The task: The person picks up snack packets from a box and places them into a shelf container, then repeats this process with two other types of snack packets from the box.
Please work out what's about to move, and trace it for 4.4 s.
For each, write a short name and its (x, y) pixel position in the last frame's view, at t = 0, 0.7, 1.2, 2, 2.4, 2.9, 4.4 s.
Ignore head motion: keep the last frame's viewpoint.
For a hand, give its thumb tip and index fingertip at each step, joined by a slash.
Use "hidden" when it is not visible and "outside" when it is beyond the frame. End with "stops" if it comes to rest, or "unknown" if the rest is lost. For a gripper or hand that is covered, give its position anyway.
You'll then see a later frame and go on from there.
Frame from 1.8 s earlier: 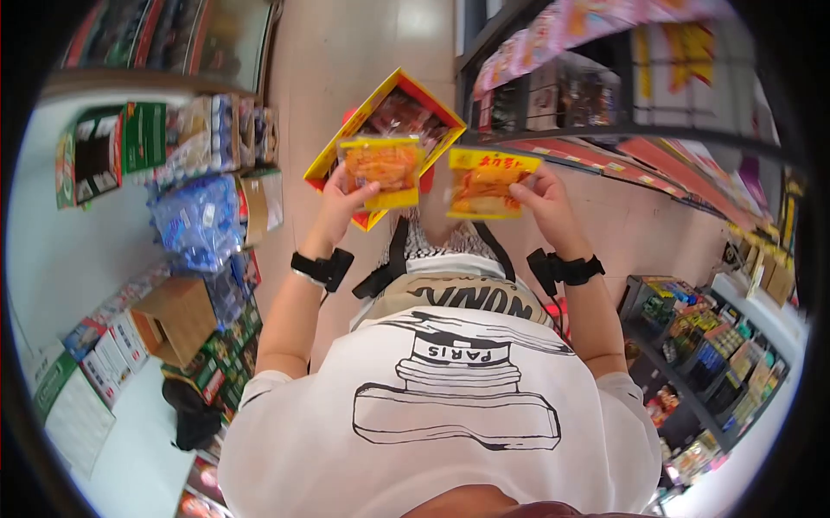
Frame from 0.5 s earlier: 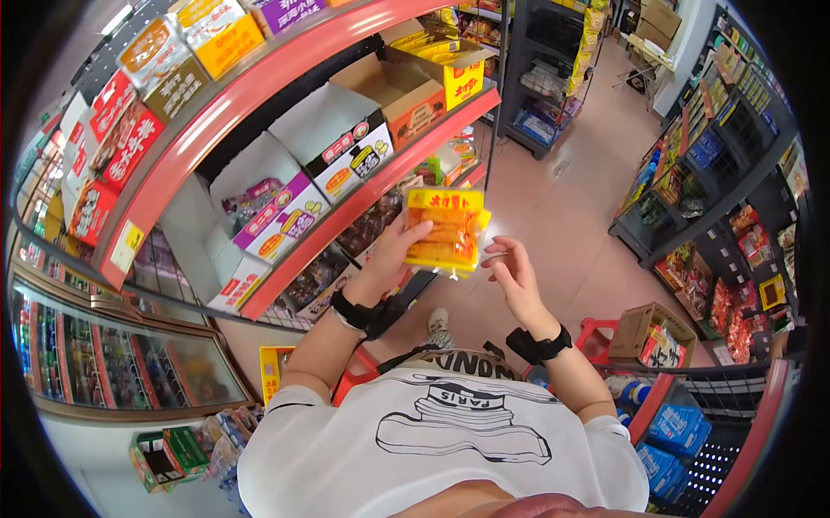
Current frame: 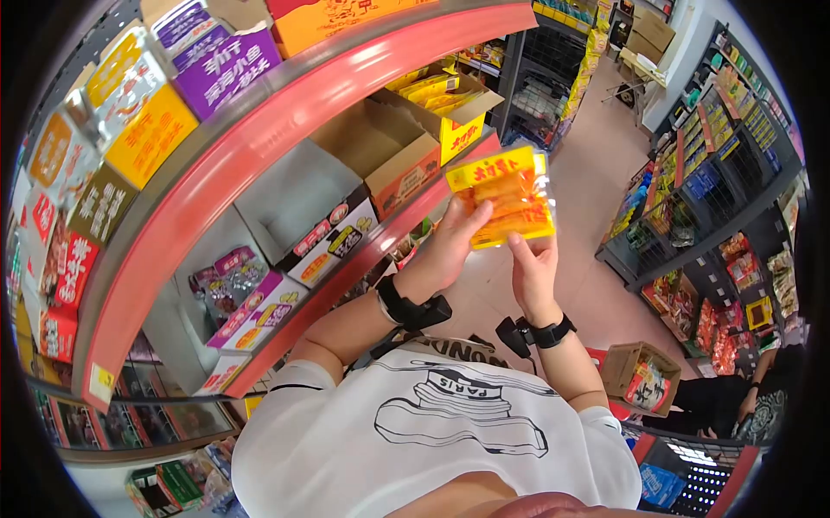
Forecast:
yellow snack packets: (501, 197) (493, 123) (527, 88) (471, 69) (468, 67) (467, 71) (450, 80)
left hand: (488, 207)/(491, 184) (498, 148)/(480, 122) (524, 120)/(494, 95) (437, 114)/(424, 104) (428, 104)/(413, 85) (436, 102)/(420, 84) (442, 62)/(430, 45)
right hand: (512, 238)/(532, 205) (525, 141)/(513, 117) (549, 94)/(539, 72) (495, 66)/(493, 46) (490, 62)/(487, 43) (487, 71)/(479, 49) (464, 78)/(450, 53)

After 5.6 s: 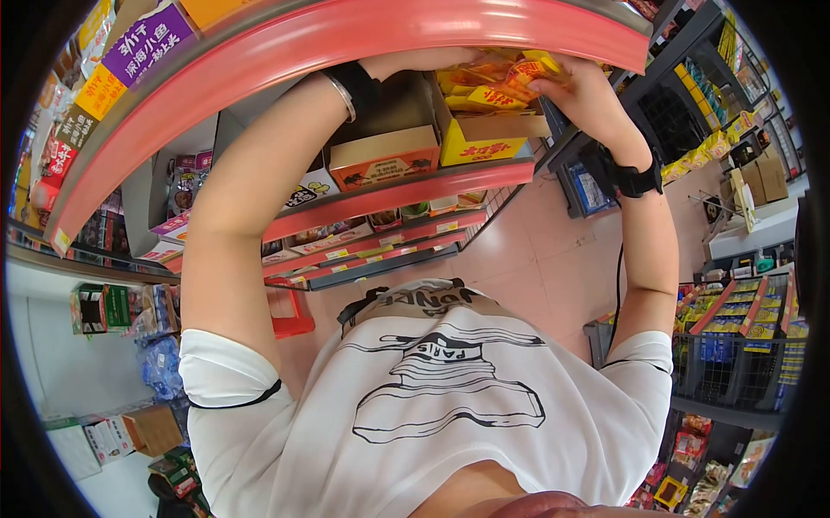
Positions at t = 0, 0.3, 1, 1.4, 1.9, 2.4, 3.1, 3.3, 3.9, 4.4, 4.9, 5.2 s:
yellow snack packets: (495, 78) (495, 80) (510, 73) (504, 78) (500, 93) (476, 87) (480, 88) (487, 90) (479, 92) (473, 97) stops
left hand: (482, 61)/(491, 34) (478, 71)/(484, 43) (461, 100)/(470, 63) (465, 96)/(474, 56) (457, 79)/(467, 50) (454, 80)/(467, 52) (459, 78)/(474, 50) (447, 83)/(459, 71) (461, 78)/(457, 73) (480, 67)/(497, 66) (463, 79)/(462, 80) (470, 66)/(480, 69)
right hand: (536, 87)/(530, 47) (533, 91)/(528, 59) (547, 65)/(554, 46) (524, 76)/(529, 52) (530, 106)/(523, 78) (503, 92)/(482, 58) (518, 95)/(508, 72) (515, 96)/(504, 75) (507, 103)/(502, 94) (500, 106)/(500, 93) (492, 104)/(495, 94) (495, 108)/(494, 98)

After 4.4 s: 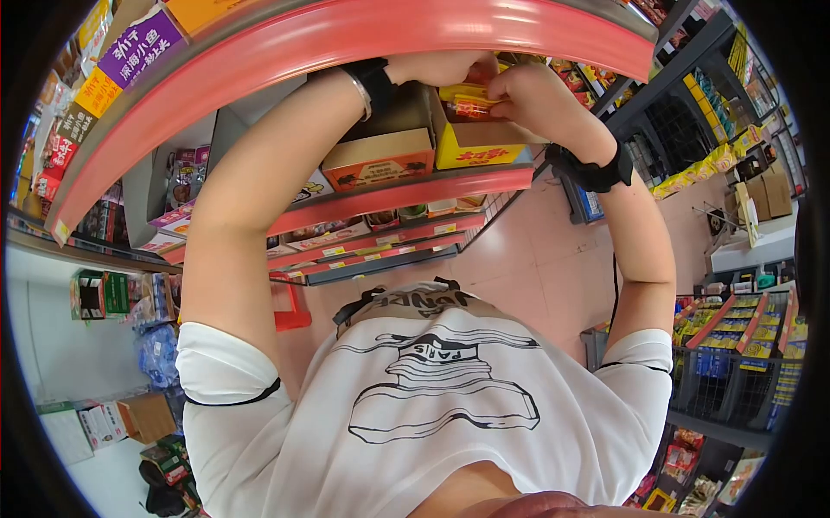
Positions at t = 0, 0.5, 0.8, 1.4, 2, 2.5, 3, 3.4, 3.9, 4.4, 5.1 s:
left hand: (479, 69)/(496, 69) (461, 82)/(461, 82) (468, 68)/(479, 71) (321, 319)/(317, 302) (317, 428)/(318, 426) (311, 440)/(314, 438) (253, 411)/(257, 410) (199, 362)/(203, 359) (203, 307)/(209, 306) (223, 301)/(228, 307) (226, 299)/(231, 300)
right hand: (497, 110)/(498, 97) (490, 108)/(493, 98) (493, 112)/(492, 102) (479, 227)/(473, 221) (321, 315)/(312, 306) (240, 332)/(235, 327) (189, 319)/(189, 317) (189, 300)/(190, 298) (208, 290)/(210, 287) (226, 292)/(229, 279) (228, 284)/(230, 281)

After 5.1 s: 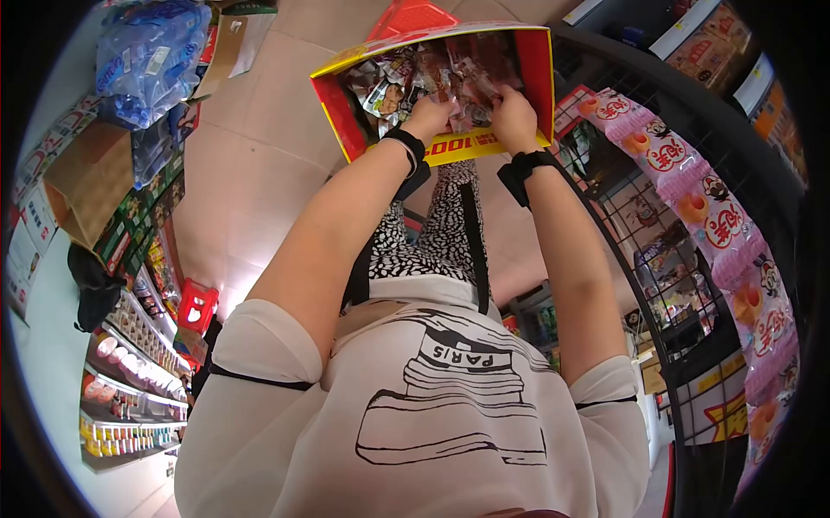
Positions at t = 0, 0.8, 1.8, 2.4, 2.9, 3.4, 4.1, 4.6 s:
clear pink-edged meat snack packets: (441, 83) (402, 99) (540, 381) (604, 413) (631, 427) (646, 431) (685, 440) (696, 399)
clear red meat snack packets: (480, 83) (466, 122) (577, 339) (602, 383) (660, 404) (716, 356) (720, 340) (719, 339)
left hand: (457, 102)/(456, 102) (409, 114)/(413, 121) (516, 391)/(536, 388) (586, 424)/(601, 411) (622, 438)/(634, 423) (633, 447)/(647, 428) (678, 445)/(692, 435) (691, 402)/(704, 394)
right hand: (497, 101)/(498, 93) (485, 157)/(491, 156) (561, 391)/(563, 390) (580, 416)/(581, 415) (643, 441)/(644, 438) (693, 411)/(695, 408) (689, 404)/(696, 406) (680, 408)/(681, 406)

